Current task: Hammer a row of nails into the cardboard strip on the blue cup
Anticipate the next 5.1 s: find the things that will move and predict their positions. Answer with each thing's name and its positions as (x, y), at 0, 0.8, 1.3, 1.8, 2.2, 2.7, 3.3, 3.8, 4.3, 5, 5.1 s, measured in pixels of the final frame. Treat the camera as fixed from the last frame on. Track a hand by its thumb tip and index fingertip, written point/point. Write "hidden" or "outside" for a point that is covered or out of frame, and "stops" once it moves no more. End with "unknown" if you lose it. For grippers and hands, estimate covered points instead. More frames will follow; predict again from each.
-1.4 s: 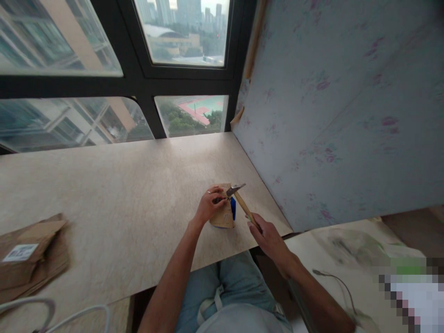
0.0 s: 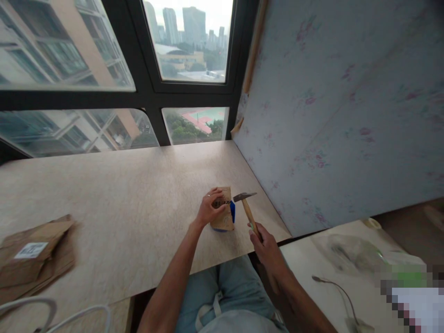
hammer with wooden handle: (251, 219) (245, 220) (245, 219) (243, 220) (244, 220) (244, 220) (244, 220) (249, 224) (255, 231) (235, 245) (233, 245)
left hand: (225, 205)/(225, 196) (218, 205)/(219, 202) (231, 205)/(232, 201) (232, 202)/(232, 205) (228, 203)/(230, 201) (225, 204)/(227, 203) (225, 206)/(228, 200) (211, 209)/(210, 200) (156, 265)/(156, 259) outside outside
right hand: (251, 231)/(247, 225) (236, 226)/(238, 221) (234, 224)/(238, 218) (234, 224)/(237, 219) (235, 223)/(238, 219) (235, 223)/(238, 218) (236, 223)/(238, 218) (240, 223)/(242, 220) (250, 240)/(249, 234) (227, 265)/(231, 251) (225, 267)/(229, 251)

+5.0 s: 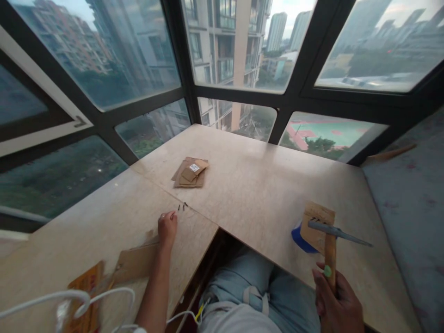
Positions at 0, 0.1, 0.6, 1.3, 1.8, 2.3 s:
hammer with wooden handle: (330, 264) (328, 262) (322, 259) (382, 299) (375, 295) (362, 274)
small dark nail: (178, 208) (178, 208) (181, 203) (291, 202) (310, 208) (308, 211)
left hand: (175, 214)/(176, 213) (177, 211)/(179, 210) (178, 204)/(181, 203) (291, 202)/(292, 203) (305, 209)/(313, 210) (306, 211)/(311, 208)
right hand: (315, 270)/(315, 265) (312, 268)/(313, 264) (306, 265)/(307, 261) (365, 294)/(359, 290) (361, 292)/(353, 289) (352, 273)/(344, 270)

